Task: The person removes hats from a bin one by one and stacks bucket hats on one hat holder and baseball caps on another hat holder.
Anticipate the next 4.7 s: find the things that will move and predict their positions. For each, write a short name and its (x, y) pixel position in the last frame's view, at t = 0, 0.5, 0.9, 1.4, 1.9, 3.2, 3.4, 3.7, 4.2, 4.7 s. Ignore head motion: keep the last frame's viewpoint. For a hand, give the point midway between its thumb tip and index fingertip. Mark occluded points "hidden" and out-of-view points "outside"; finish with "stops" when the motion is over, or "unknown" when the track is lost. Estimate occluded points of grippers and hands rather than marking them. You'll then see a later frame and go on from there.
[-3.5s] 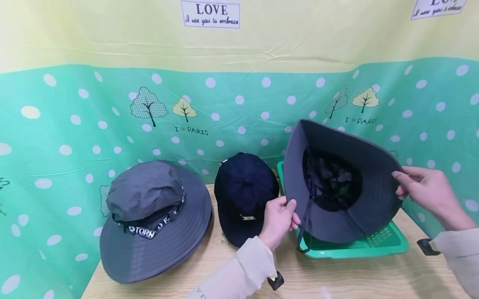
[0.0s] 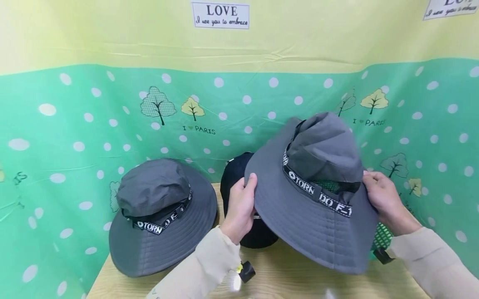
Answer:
gray bucket hat with lettered band: (314, 187) (281, 188) (250, 185) (208, 195) (172, 203) (155, 195) (157, 203) (159, 211) (158, 216) (159, 217)
left hand: (255, 178) (219, 175) (181, 178) (138, 186) (108, 195) (99, 197) (101, 201) (106, 206) (110, 226) (113, 226)
right hand: (361, 176) (335, 172) (306, 163) (270, 167) (230, 173) (196, 197) (201, 203) (202, 206) (202, 211) (203, 216)

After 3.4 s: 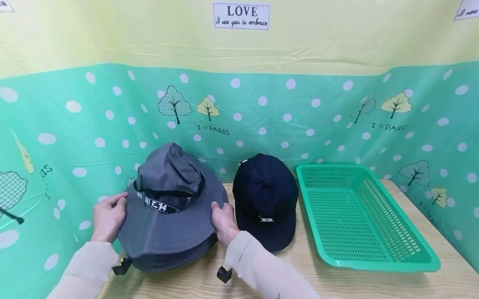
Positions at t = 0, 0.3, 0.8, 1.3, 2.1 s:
gray bucket hat with lettered band: (171, 201) (172, 209) (172, 214) stops
left hand: (118, 196) (123, 201) (125, 220) stops
right hand: (214, 203) (215, 206) (214, 210) (215, 216) (215, 232)

